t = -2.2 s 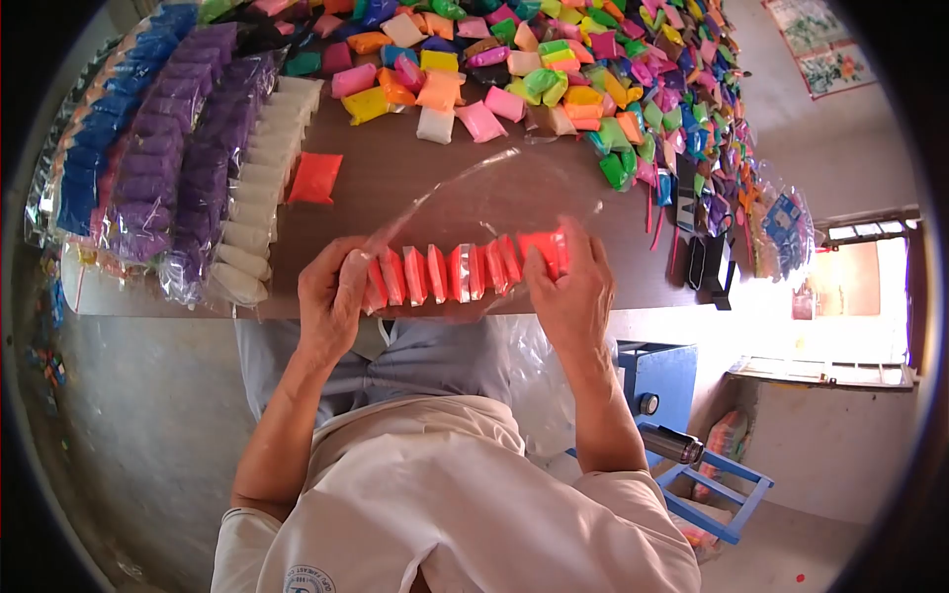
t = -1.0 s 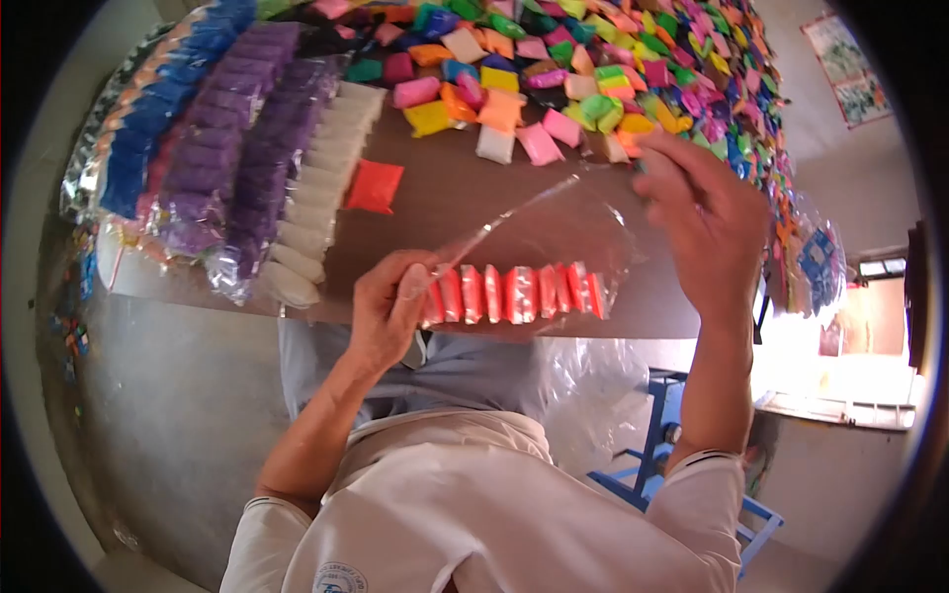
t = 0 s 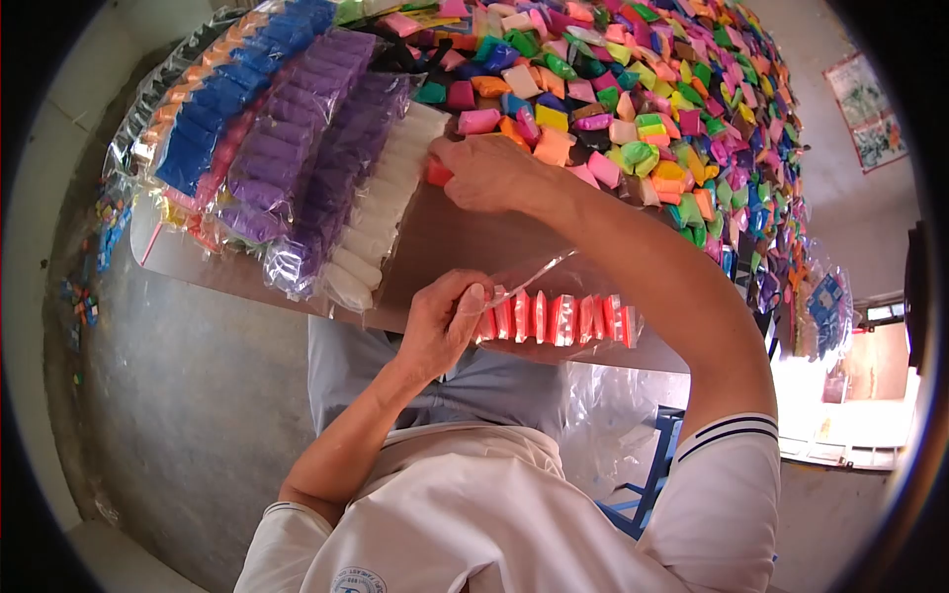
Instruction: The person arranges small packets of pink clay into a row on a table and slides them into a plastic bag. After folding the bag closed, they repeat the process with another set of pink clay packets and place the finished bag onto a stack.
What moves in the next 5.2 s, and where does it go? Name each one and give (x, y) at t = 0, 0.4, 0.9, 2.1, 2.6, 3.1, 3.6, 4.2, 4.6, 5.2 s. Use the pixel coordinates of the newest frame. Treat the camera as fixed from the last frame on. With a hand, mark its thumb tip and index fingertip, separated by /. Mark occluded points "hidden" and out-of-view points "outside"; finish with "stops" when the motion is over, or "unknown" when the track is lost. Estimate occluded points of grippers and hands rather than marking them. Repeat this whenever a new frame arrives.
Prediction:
pink clay packet: (439, 170) (481, 132) (670, 325) (637, 321) (639, 320) (640, 317) (640, 315) (633, 319) (636, 328) (639, 328)
pink clay packet: (629, 325) (630, 325) (633, 323) (630, 318) (626, 318) (628, 315) (628, 313) (624, 292) (626, 303) (629, 306)
left hand: (481, 286)/(489, 285) (478, 287)/(488, 289) (480, 283)/(489, 283) (474, 280)/(488, 287) (474, 277)/(487, 282) (474, 276)/(487, 282) (475, 276)/(486, 280) (476, 277)/(488, 283) (477, 280)/(489, 285) (486, 263)/(495, 278)
right hand: (455, 185)/(449, 170) (470, 117)/(507, 127) (682, 329)/(695, 313) (650, 318)/(655, 316) (665, 332)/(669, 308) (617, 356)/(624, 332) (618, 354)/(624, 337) (609, 355)/(616, 349) (618, 364)/(625, 357) (632, 335)/(653, 293)

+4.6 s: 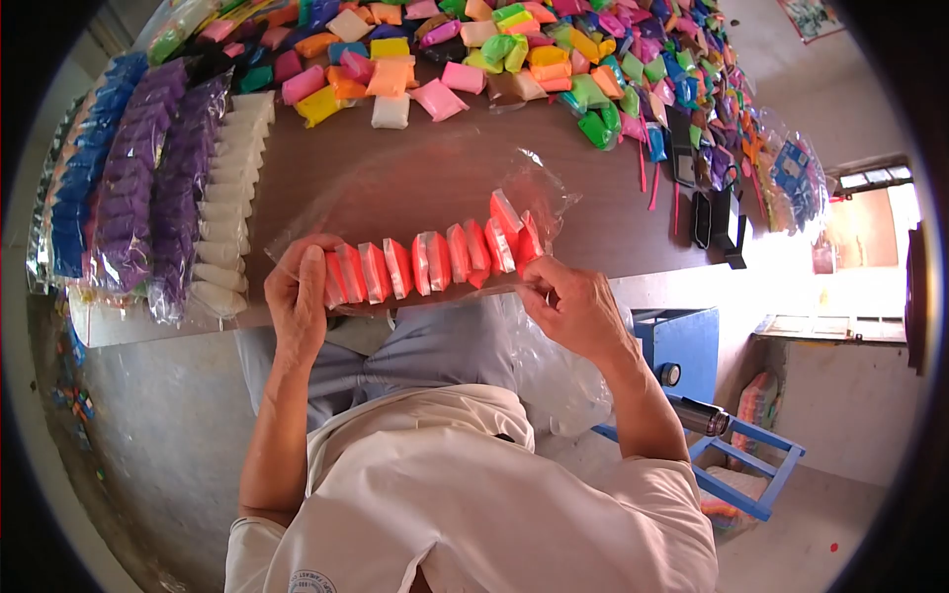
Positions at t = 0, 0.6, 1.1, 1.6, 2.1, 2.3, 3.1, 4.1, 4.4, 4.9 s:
clear plastic bag of pink clay packets: (430, 246) (428, 248) (424, 243) (423, 221) (422, 222) (422, 225) (422, 230) stops
pink clay packet: (506, 215) (506, 218) (501, 226) (516, 221) (515, 224) (514, 239) (515, 246) (509, 247) (493, 249) hidden
left hand: (314, 247)/(338, 246) (313, 227)/(338, 237) (319, 212)/(335, 228) (280, 196)/(289, 197) (280, 221)/(290, 215) (292, 226)/(302, 220) (288, 239)/(297, 237) (289, 242)/(297, 237) (288, 243)/(297, 240) (288, 232)/(299, 229)
right hand: (527, 288)/(532, 278) (525, 250)/(545, 194) (546, 191)/(531, 206) (585, 182)/(568, 172) (503, 257)/(509, 192) (517, 221)/(509, 201) (535, 226)/(546, 221) (524, 174)/(530, 150) (469, 303)/(458, 185) (447, 288)/(435, 182)

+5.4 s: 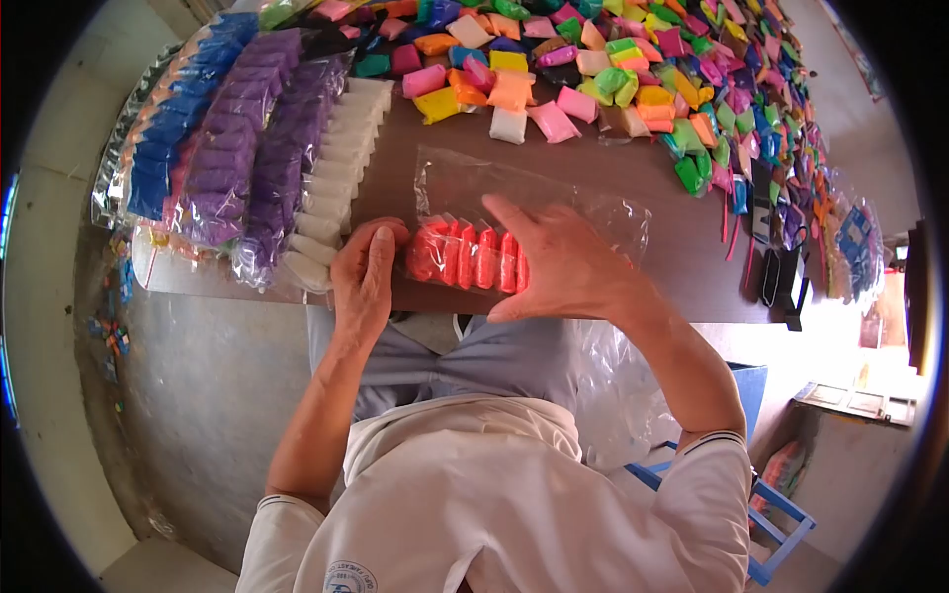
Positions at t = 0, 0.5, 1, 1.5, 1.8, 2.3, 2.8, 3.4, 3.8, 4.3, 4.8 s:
clear plastic bag of pink clay packets: (507, 249) (477, 245) (517, 279) (508, 272) (518, 254) (519, 255) (515, 258) (518, 257) (521, 248) stops
pink clay packet: hidden hidden hidden hidden (620, 289) (620, 289) (619, 290) (617, 291) (620, 266) hidden hidden
pink clay packet: hidden hidden hidden hidden (604, 284) (604, 283) (602, 291) (600, 287) (604, 263) hidden hidden
left hand: (386, 228)/(404, 230) (375, 225)/(395, 227) (422, 186)/(422, 195) (411, 172)/(413, 188) (412, 178)/(419, 192) (406, 179)/(414, 191) (402, 180)/(411, 195) (399, 176)/(410, 193) (392, 178)/(407, 195) stops
right hand: (501, 308)/(496, 209) (462, 310)/(460, 204) (441, 273)/(450, 237) (433, 242)/(436, 226) (514, 193)/(507, 196) (586, 331)/(600, 236) (579, 333)/(590, 233) (596, 331)/(628, 264) (612, 305)/(637, 233) (578, 303)/(579, 225) (557, 316)/(548, 212)

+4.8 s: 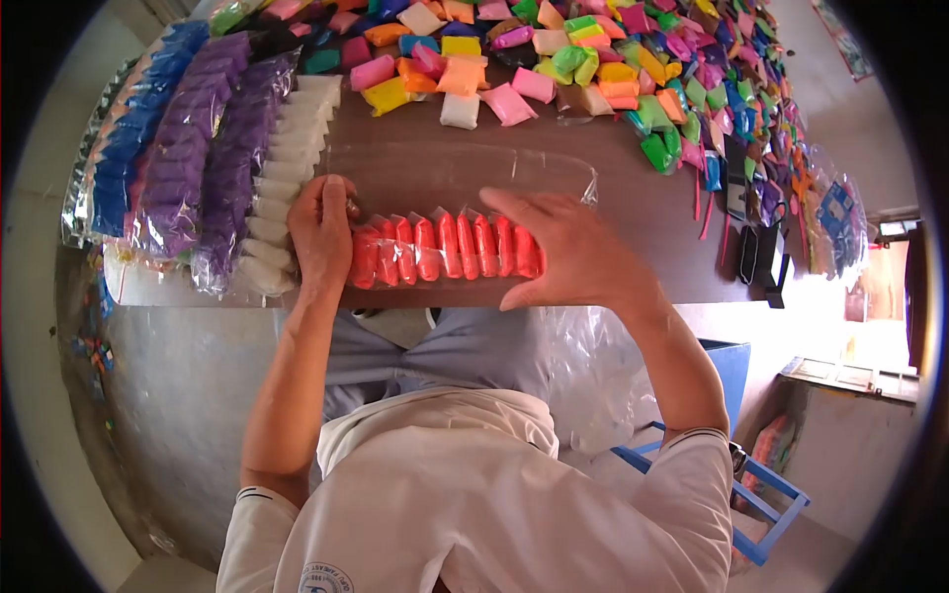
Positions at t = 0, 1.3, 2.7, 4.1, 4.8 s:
clear plastic bag of pink clay packets: (467, 234) (445, 238) (470, 233) (476, 230) (486, 231)
left hand: (336, 179)/(352, 192) (333, 178)/(348, 188) (455, 277)/(444, 211) (463, 269)/(462, 215) (458, 227)/(454, 213)
right hand: (514, 305)/(498, 197) (436, 301)/(415, 185) (493, 292)/(499, 193) (531, 256)/(537, 187) (580, 229)/(585, 207)

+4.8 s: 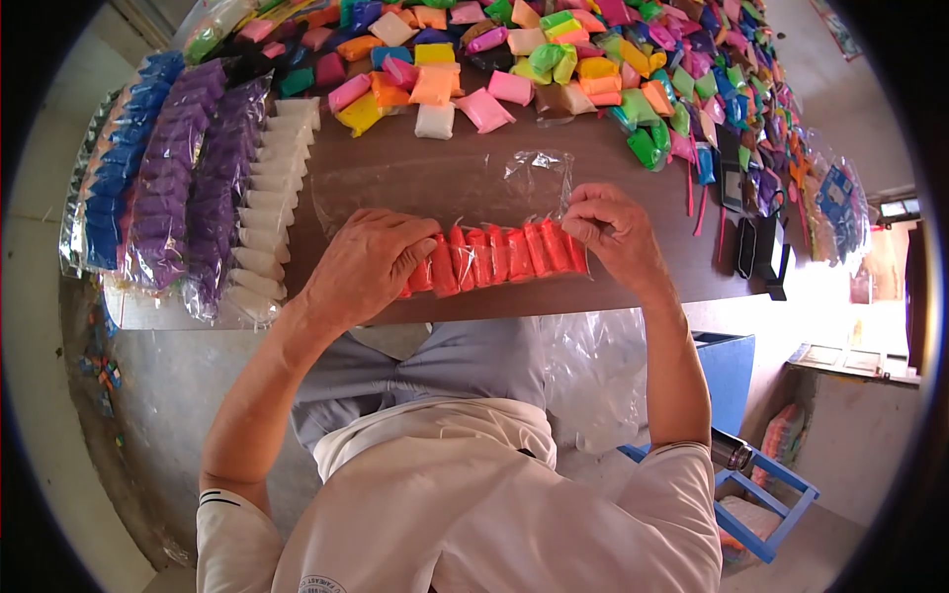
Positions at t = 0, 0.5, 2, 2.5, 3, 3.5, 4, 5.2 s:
right hand: (562, 236)/(567, 212) (494, 271)/(506, 251) (524, 213)/(524, 202) (498, 239)/(484, 198) (475, 246)/(461, 231) (481, 175)/(480, 145) (483, 181)/(489, 169) (488, 243)/(490, 225)

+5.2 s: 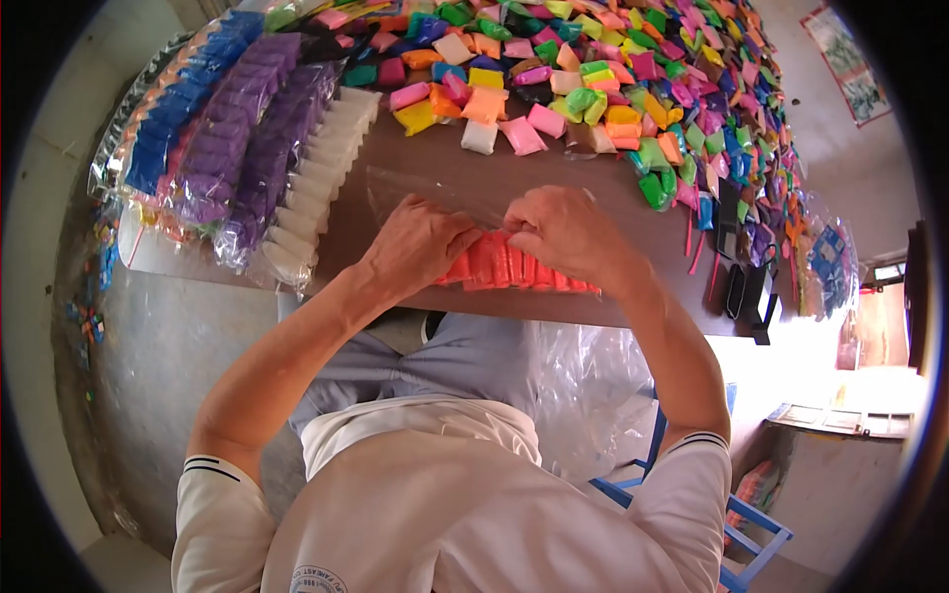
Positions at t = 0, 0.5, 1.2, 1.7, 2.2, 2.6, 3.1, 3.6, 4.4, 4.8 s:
left hand: (470, 237)/(462, 236) (462, 239)/(462, 226) (473, 259)/(488, 238) (482, 260)/(484, 248) (483, 258)/(483, 248) (481, 257)/(480, 248) (479, 257)/(483, 245) (480, 259)/(485, 248) (486, 266)/(486, 257) (487, 267)/(486, 256)
right hand: (518, 243)/(521, 229) (523, 258)/(522, 250) (526, 262)/(528, 255) (565, 245)/(587, 242) (580, 207)/(606, 229) (599, 211)/(600, 195) (614, 231)/(604, 220) (612, 251)/(602, 233) (602, 257)/(606, 234) (515, 300)/(523, 264)

